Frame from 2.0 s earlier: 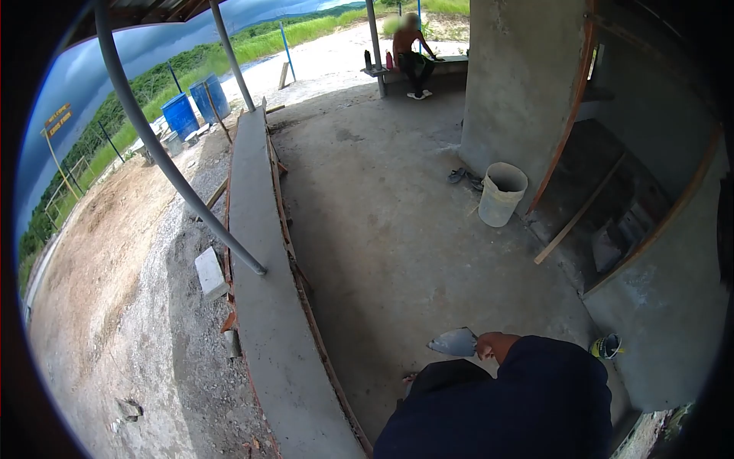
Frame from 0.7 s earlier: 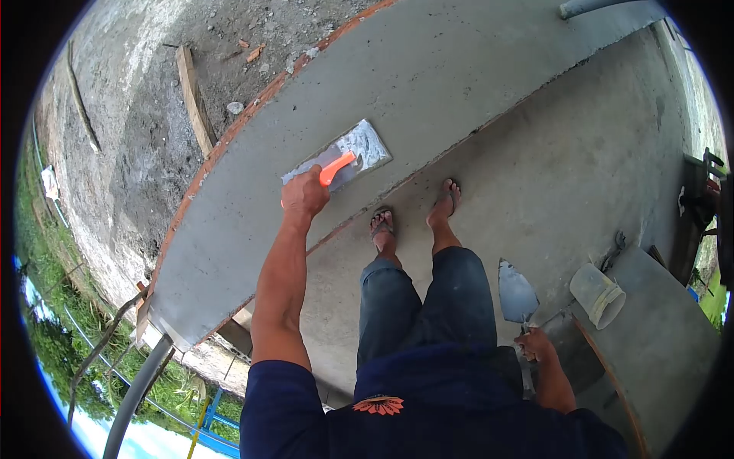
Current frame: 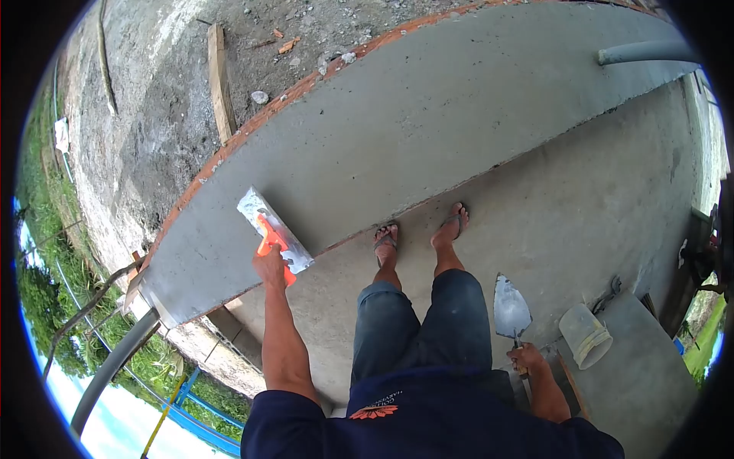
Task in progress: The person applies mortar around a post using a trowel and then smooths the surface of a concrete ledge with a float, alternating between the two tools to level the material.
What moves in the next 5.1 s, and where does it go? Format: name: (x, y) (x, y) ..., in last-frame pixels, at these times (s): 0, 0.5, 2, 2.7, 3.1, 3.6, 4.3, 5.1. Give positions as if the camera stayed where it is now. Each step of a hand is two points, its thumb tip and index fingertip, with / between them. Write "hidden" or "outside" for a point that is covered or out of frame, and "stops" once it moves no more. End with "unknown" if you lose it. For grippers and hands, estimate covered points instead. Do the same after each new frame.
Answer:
rectangular steel float with orange handle: (275, 233) (431, 137) (246, 252) (518, 174) (351, 202) (484, 117) (331, 113) (445, 134)
pointed trowel with yellow handle: (513, 316) (515, 301) (510, 297) (545, 294) (549, 289) (561, 262) (558, 251) (564, 242)
left hand: (278, 243)/(275, 241) (421, 157)/(415, 148) (247, 265)/(247, 263) (500, 198)/(490, 191) (362, 214)/(360, 210) (482, 150)/(464, 146) (309, 135)/(307, 130) (432, 157)/(430, 148)
right hand: (508, 354)/(513, 354) (511, 341)/(516, 339) (515, 337)/(519, 337) (540, 334)/(543, 334) (548, 329)/(551, 328) (563, 307)/(565, 304) (565, 294)/(568, 292) (567, 288)/(570, 288)

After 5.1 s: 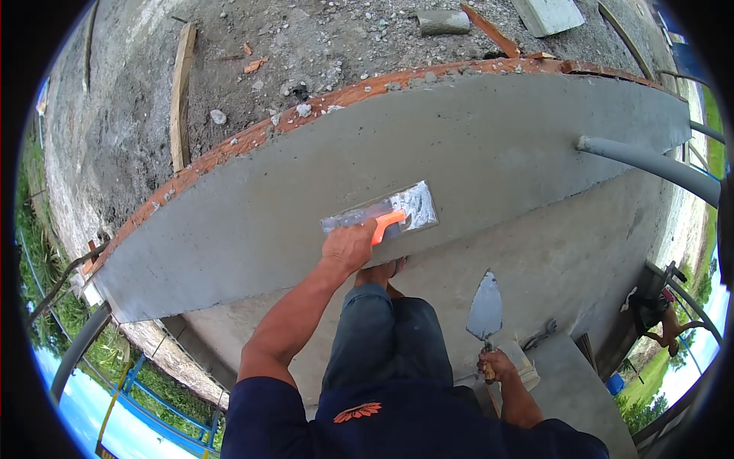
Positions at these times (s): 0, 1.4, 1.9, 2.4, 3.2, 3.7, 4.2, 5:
rectangular steel float with orange handle: (382, 218) (349, 186) (363, 163) (493, 186) (466, 238) (446, 119) (320, 142) (455, 193)
pointed trowel with yellow handle: (486, 314) (503, 308) (515, 301) (533, 309) (540, 303) (529, 307) (524, 314) (529, 301)
left hand: (365, 241)/(365, 231) (334, 216)/(327, 209) (363, 186)/(357, 180) (482, 208)/(473, 196) (449, 261)/(448, 251) (421, 126)/(419, 119) (309, 163)/(299, 157) (447, 220)/(433, 211)
right hand: (481, 356)/(484, 356) (498, 352)/(501, 350) (511, 339)/(514, 338) (527, 344)/(528, 342) (534, 338)/(536, 336) (522, 341)/(523, 340) (515, 349)/(517, 347) (523, 338)/(525, 336)

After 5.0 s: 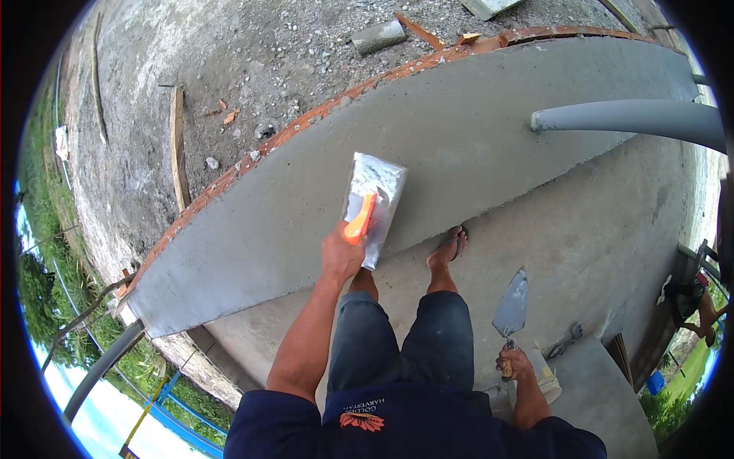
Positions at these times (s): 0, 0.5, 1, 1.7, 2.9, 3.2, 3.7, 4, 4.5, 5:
rectangular steel float with orange handle: (372, 209) (447, 144) (256, 255) (287, 244) (353, 209) (301, 261) (397, 213) (334, 245) (458, 230) (418, 219)
pointed trowel with yellow handle: (510, 312) (511, 309) (511, 313) (492, 294) (489, 299) (516, 313) (514, 306) (520, 307) (586, 237) (574, 138)
left hand: (363, 237)/(352, 229) (432, 159)/(428, 153) (262, 269)/(261, 271) (286, 270)/(281, 261) (344, 235)/(342, 223) (311, 280)/(310, 279) (376, 237)/(372, 227) (342, 267)/(341, 261) (462, 260)/(454, 254) (447, 247)/(437, 242)
right hand: (503, 354)/(506, 352) (504, 349)/(506, 347) (514, 350)/(518, 349) (499, 340)/(504, 336) (492, 341)/(495, 338) (516, 354)/(518, 351) (516, 347)/(518, 344) (519, 348)/(521, 344) (569, 288)/(573, 288) (568, 164)/(574, 167)

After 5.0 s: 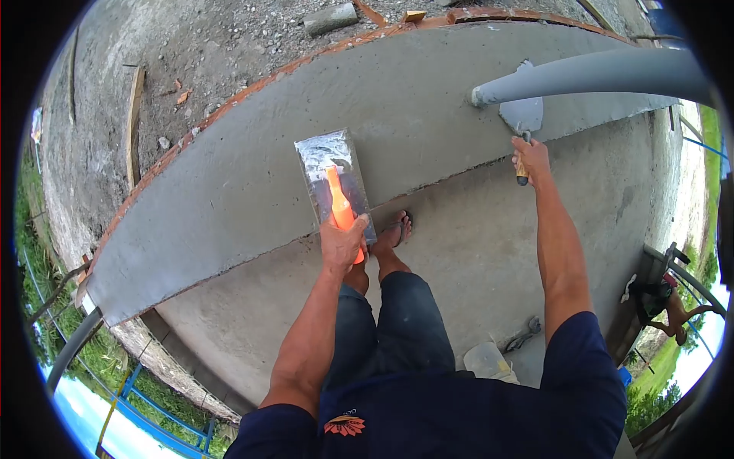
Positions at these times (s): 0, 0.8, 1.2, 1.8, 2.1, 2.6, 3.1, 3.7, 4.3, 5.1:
rectangular steel float with orange handle: (336, 189) (304, 176) (277, 195) (204, 204) (162, 251) (177, 252) (335, 169) (295, 101) (386, 153) (383, 61)
left hand: (367, 219)/(357, 214) (333, 203)/(326, 197) (310, 233)/(299, 222) (227, 227)/(226, 226) (176, 269)/(176, 269) (188, 274)/(187, 278) (341, 220)/(335, 208) (289, 134)/(285, 133) (356, 198)/(351, 192) (365, 117)/(364, 112)
right hand: (513, 142)/(520, 145) (287, 198)/(306, 197) (263, 234)/(275, 234) (198, 222)/(206, 217) (159, 272)/(165, 268) (171, 286)/(176, 278) (307, 199)/(319, 196) (260, 114)/(273, 117) (360, 162)/(371, 169) (339, 70)/(356, 80)

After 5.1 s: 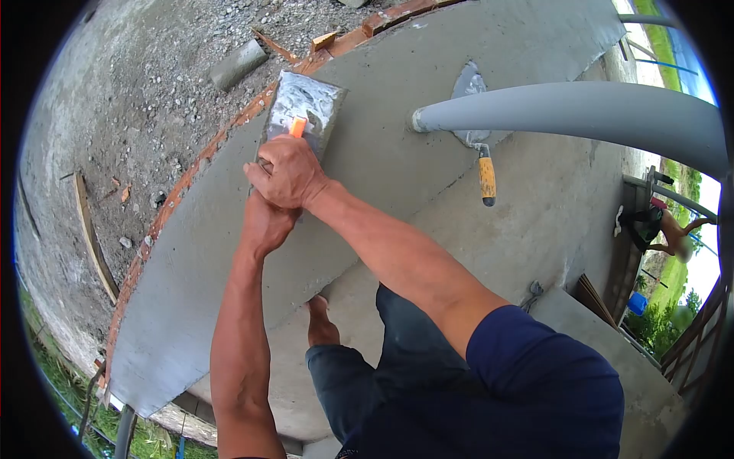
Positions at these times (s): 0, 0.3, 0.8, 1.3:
rectangular steel float with orange handle: (297, 131) (371, 201) (200, 178) (268, 218)
left hand: (299, 203)/(297, 195) (373, 253)/(370, 241) (230, 218)/(230, 219) (285, 266)/(285, 263)
right hand: (251, 169)/(273, 171) (350, 222)/(369, 230) (179, 218)/(193, 210) (250, 249)/(269, 248)

